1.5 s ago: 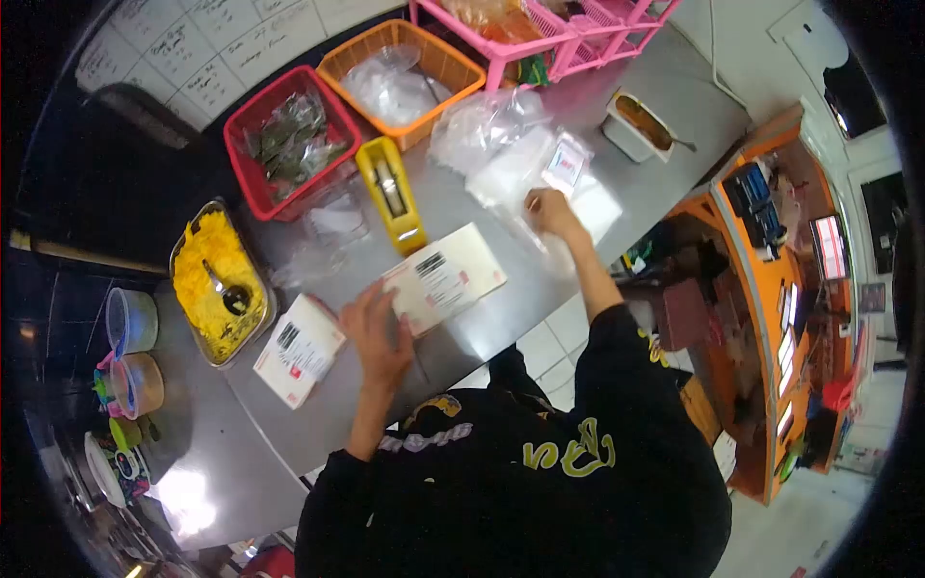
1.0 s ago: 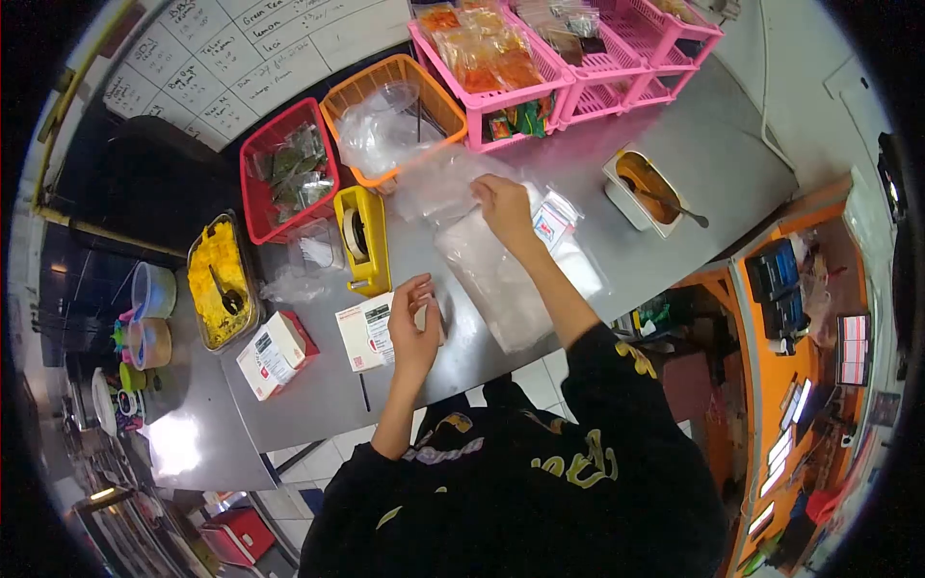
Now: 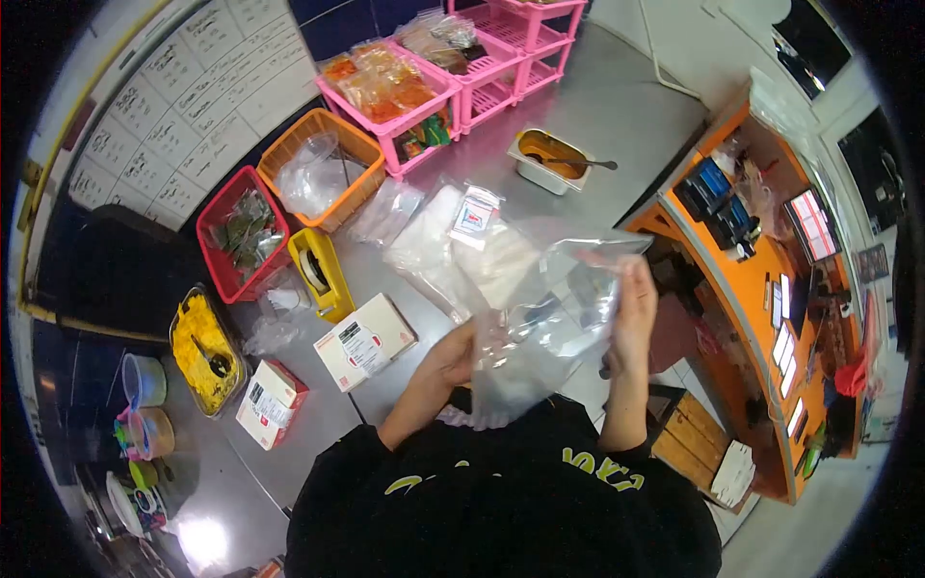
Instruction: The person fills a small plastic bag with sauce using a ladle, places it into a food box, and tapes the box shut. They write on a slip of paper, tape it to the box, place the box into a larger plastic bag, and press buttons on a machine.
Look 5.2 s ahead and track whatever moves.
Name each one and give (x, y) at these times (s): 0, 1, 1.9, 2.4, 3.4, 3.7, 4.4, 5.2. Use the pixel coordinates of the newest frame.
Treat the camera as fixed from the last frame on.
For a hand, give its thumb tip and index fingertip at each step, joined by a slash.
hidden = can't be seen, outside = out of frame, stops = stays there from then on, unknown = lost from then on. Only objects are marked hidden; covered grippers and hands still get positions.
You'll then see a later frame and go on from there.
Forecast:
cream and red food box with label: (364, 341) (364, 341) (364, 341) (364, 341) (365, 369) (405, 368) (384, 372) (401, 363)
large clear plastic bag: (546, 321) (517, 325) (568, 366) (515, 395) (405, 354) (400, 349) (394, 374) (391, 359)
crumpled clear plastic wrap: (269, 335) (269, 335) (269, 335) (269, 335) (269, 335) (269, 335) (263, 341) (246, 334)
left hand: (486, 316)/(502, 314) (468, 258)/(465, 269) (540, 354)/(540, 350) (436, 444)/(437, 414) (359, 407)/(332, 363) (339, 393)/(289, 348) (348, 404)/(325, 364) (252, 337)/(239, 326)
right hand: (629, 262)/(615, 273) (629, 327)/(633, 331) (616, 389)/(613, 375) (591, 341)/(569, 337) (398, 397)/(342, 352) (439, 380)/(367, 372) (273, 335)/(264, 331) (264, 283)/(256, 275)

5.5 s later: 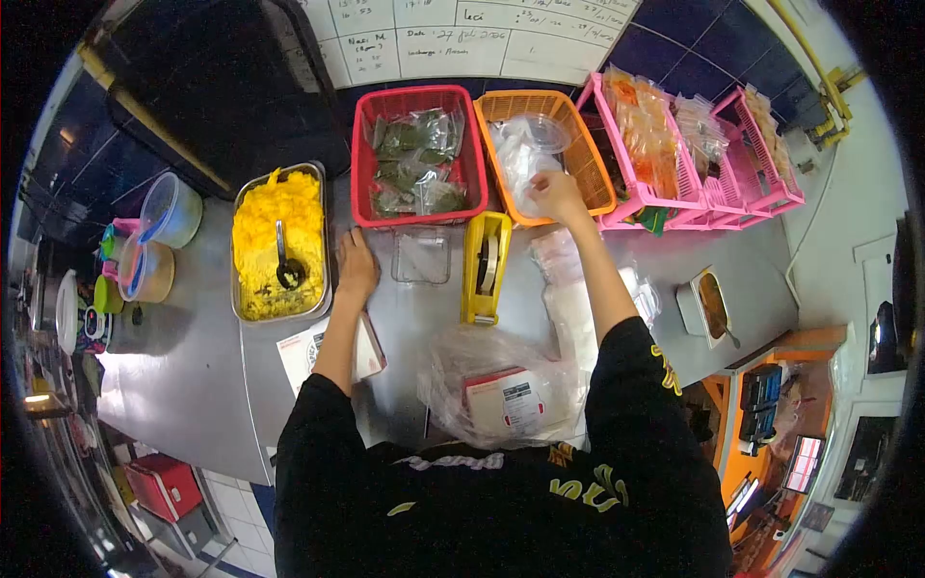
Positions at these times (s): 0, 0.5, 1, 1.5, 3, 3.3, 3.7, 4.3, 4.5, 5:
cream and red food box with label: (504, 402) (504, 402) (504, 402) (504, 402) (504, 402) (504, 402) (504, 402) (570, 413) (560, 384) (563, 439)
large clear plastic bag: (496, 384) (496, 384) (496, 384) (496, 384) (516, 418) (517, 424) (468, 385) (507, 392) (520, 383) (471, 385)
thin clear plastic glove: (528, 173) (525, 173) (587, 175) (531, 344) hidden hidden hidden hidden hidden hidden
left hand: (360, 252)/(354, 232) (433, 199)/(423, 171) (540, 200)/(524, 182) (534, 354)/(525, 302) (500, 450)/(500, 429) (423, 414)/(399, 395) (501, 384)/(489, 362) (574, 405)/(558, 367) (554, 365)/(546, 345) (500, 409)/(510, 408)
right hand: (529, 197)/(531, 183) (526, 174)/(528, 172) (663, 177)/(658, 165) (538, 345)/(523, 326) (588, 505)/(587, 490) (570, 462)/(574, 457) (519, 496)/(533, 485) (428, 470)/(429, 465) (506, 502)/(504, 486) (597, 440)/(579, 379)

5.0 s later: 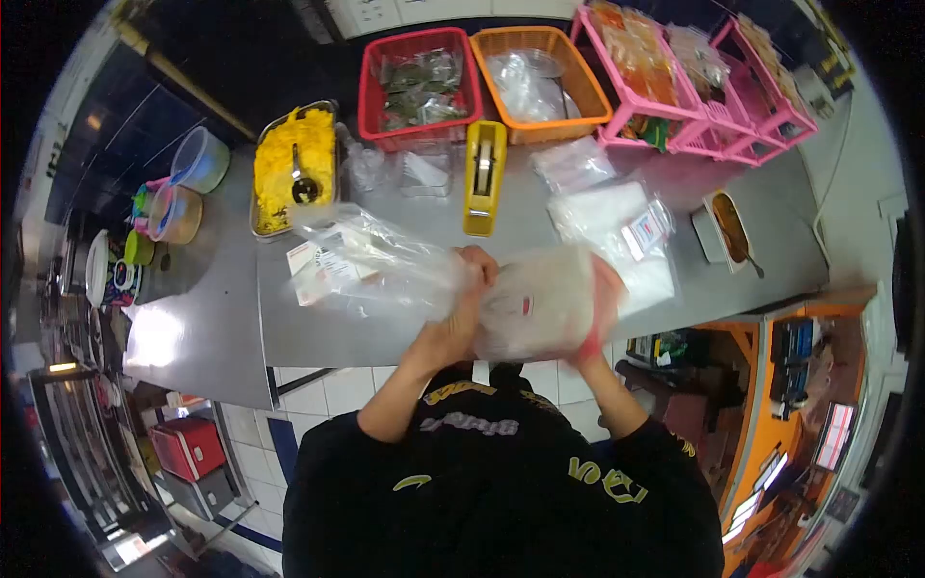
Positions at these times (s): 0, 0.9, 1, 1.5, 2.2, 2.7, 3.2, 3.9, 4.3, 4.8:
cream and red food box with label: (546, 303) (460, 297) (471, 284) (493, 306) (507, 306) (495, 313) (503, 317) (506, 317) (501, 313) (502, 309)
large clear plastic bag: (470, 286) (503, 293) (497, 288) (492, 332) (487, 331) (468, 295) (467, 269) stops
left hand: (474, 265)/(488, 268) (488, 291)/(485, 267) (482, 275)/(479, 252) (495, 320)/(508, 305) (494, 312)/(498, 299) (465, 295)/(462, 283) (486, 293)/(478, 282) (494, 296)/(485, 293) (487, 294)/(478, 287) (494, 297)/(485, 290)
right hand: (592, 319)/(572, 260) (420, 154)/(421, 152) (433, 143)/(433, 142) (523, 277)/(523, 276) (527, 281)/(525, 277) (515, 300)/(517, 300) (514, 316)/(518, 310) (512, 315)/(516, 309) (511, 316)/(515, 312) (513, 307)/(516, 301)

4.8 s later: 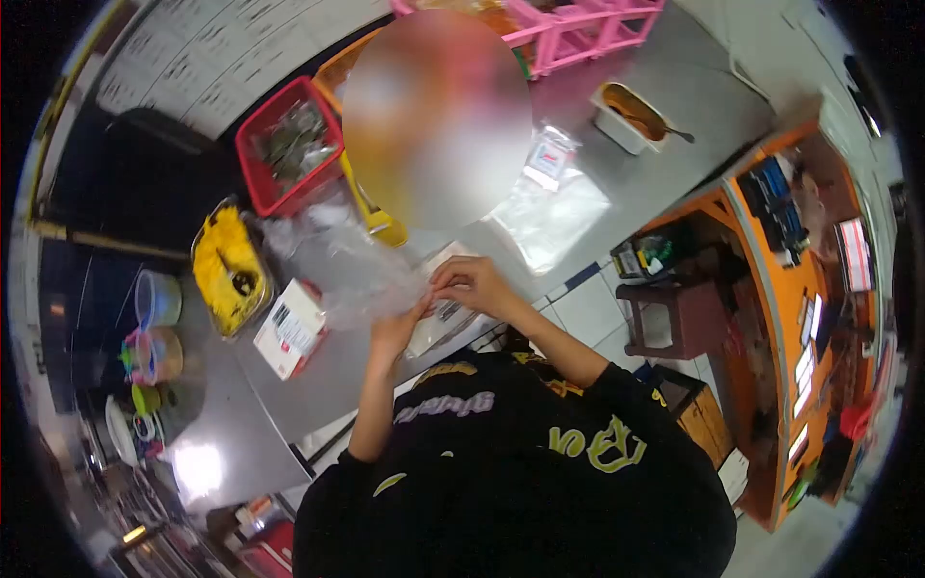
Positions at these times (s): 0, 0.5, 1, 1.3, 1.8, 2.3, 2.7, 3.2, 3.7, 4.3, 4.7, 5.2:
cream and red food box with label: (441, 301) (443, 297) (457, 290) (600, 280) (716, 121) (688, 108) (688, 108) (688, 108) (688, 108) (688, 108) (688, 108) hidden
large clear plastic bag: (387, 285) (396, 280) (409, 299) (571, 259) (725, 110) (700, 101) (700, 101) (700, 101) (700, 101) (700, 101) (700, 101) hidden
thin dark purple pen: (378, 317) (378, 317) (378, 317) (378, 317) (378, 317) (378, 317) (378, 317) (378, 317) (378, 317) (378, 317) (378, 317) (368, 254)
small white paper slip: hidden hidden hidden hidden hidden hidden (799, 223) (803, 222) (802, 225) (700, 264) (459, 298) (377, 301)
left hand: (422, 294)/(416, 291) (423, 293)/(417, 288) (451, 297)/(439, 296) (622, 247)/(609, 247) (750, 108)/(726, 105) (792, 204)/(802, 187) (793, 220)/(804, 215) (799, 217)/(807, 214) (787, 227)/(801, 214) (696, 269)/(690, 271) (466, 309)/(454, 303) (385, 322)/(369, 304)
right hand: (438, 295)/(438, 288) (443, 297)/(440, 287) (471, 290)/(476, 290) (737, 232)/(731, 237) (757, 240)/(764, 242) (755, 243)/(759, 245) (759, 243)/(762, 245) (773, 239)/(776, 239) (806, 235)/(807, 231) (701, 261)/(698, 255) (453, 294)/(440, 286) (359, 283)/(354, 281)

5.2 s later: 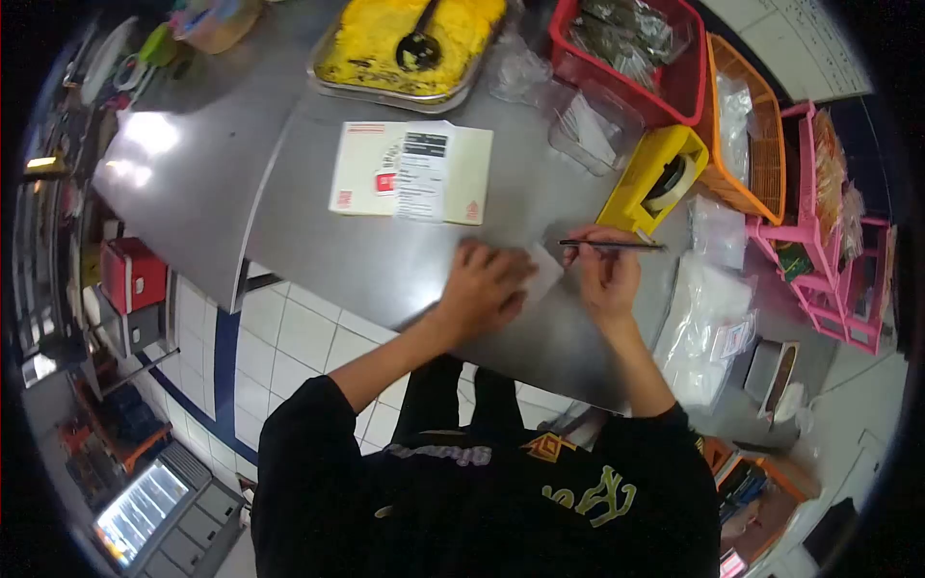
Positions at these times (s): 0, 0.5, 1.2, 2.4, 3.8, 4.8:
thin dark purple pen: (610, 244) (585, 282) (579, 283) (581, 281) (591, 276) (592, 272)
small white paper slip: (539, 273) (541, 240) (534, 236) (535, 235) stops
left hand: (518, 298)/(531, 266) (510, 263)/(536, 238) (501, 268)/(522, 220) (502, 265)/(522, 220) stops
right hand: (565, 251)/(570, 248) (539, 267)/(547, 263) (533, 263)/(543, 261) (536, 263)/(547, 261) (545, 259)/(553, 255) (548, 254)/(556, 251)

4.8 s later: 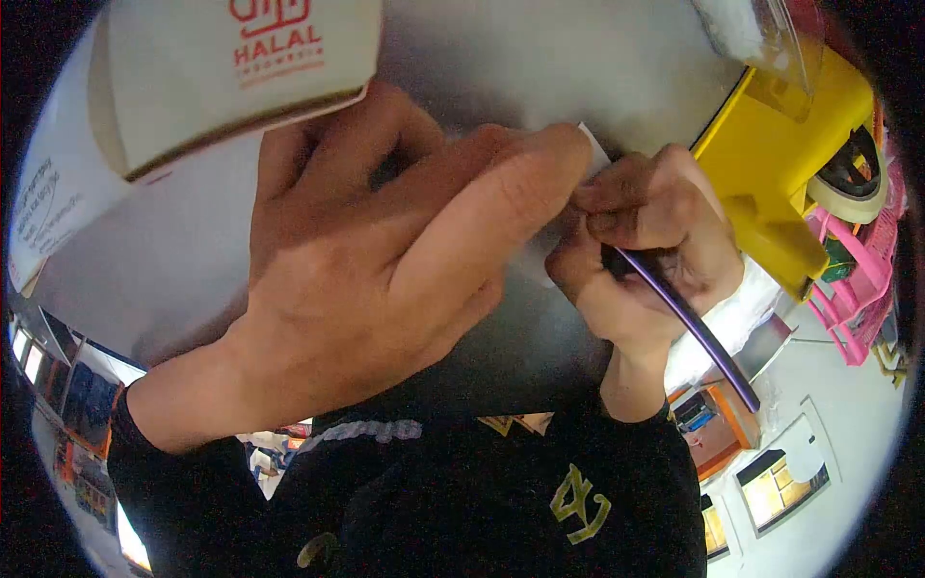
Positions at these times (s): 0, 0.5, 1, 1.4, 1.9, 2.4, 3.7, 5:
thin dark purple pen: (679, 308) (644, 346) (637, 348) (641, 351) (630, 363) (635, 355) (659, 332) (671, 317)
small white paper slip: (581, 171) (575, 199) (580, 196) (579, 200) (573, 199) (575, 195) (574, 187) (574, 195)
left hand: (443, 228)/(534, 146) (452, 225)/(534, 151) (450, 226)/(538, 148) (453, 224)/(540, 148) (460, 218)/(568, 131) (454, 213)/(544, 149) (460, 235)/(555, 197) (490, 235)/(548, 198)
right hand: (573, 223)/(610, 236) (545, 294)/(583, 293) (539, 286)/(587, 297) (551, 275)/(587, 293) (548, 275)/(578, 292) (557, 270)/(582, 277) (572, 242)/(600, 248) (588, 231)/(615, 233)

